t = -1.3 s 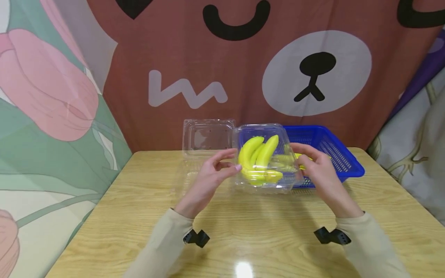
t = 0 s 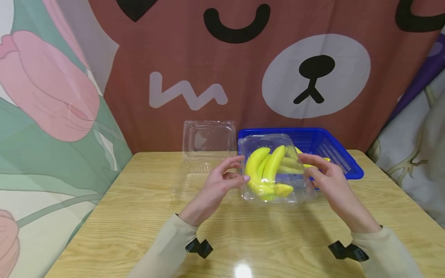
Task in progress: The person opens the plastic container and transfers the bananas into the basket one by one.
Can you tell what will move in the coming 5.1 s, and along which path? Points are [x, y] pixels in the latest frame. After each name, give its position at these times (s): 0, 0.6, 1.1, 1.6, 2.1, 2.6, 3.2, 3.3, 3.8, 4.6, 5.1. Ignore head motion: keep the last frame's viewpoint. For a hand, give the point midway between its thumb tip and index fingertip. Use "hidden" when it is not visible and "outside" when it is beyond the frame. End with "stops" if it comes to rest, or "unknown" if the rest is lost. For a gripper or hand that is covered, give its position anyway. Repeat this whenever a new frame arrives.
clear plastic clamshell container: [274, 168] [277, 184] [283, 199] [290, 218] [288, 229] [285, 231] stops
bunch of yellow bananas: [265, 172] [267, 185] [271, 199] [277, 215] [275, 227] [274, 228] stops
left hand: [249, 168] [250, 183] [255, 198] [262, 214] [262, 227] [260, 228] [257, 221] [253, 217] [253, 224] [256, 228] [255, 228]
right hand: [304, 162] [307, 173] [313, 183] [319, 199] [316, 214] [313, 215] [314, 214] [311, 214] [280, 248] [278, 246] [278, 244]

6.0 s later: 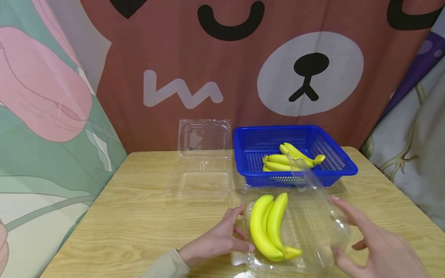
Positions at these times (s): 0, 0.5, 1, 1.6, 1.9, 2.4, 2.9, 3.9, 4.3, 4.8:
bunch of yellow bananas: [268, 228] [268, 228] [268, 228] [268, 228] [268, 228] [268, 228] [268, 228] [266, 214] [267, 214] [273, 217]
right hand: [331, 223] [380, 222] [377, 236] [357, 245] [357, 239] [327, 226] [286, 222] [254, 226] [264, 223] [275, 213]

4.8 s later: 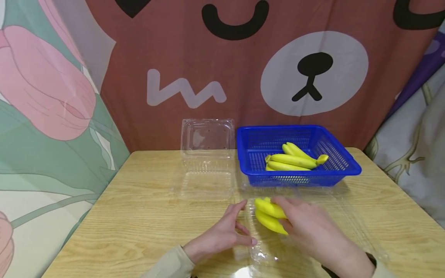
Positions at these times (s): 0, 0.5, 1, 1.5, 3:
bunch of yellow bananas: [277, 216] [281, 207] [280, 186] [280, 158] [283, 159]
right hand: [278, 213] [287, 202] [290, 178] [291, 155] [293, 155]

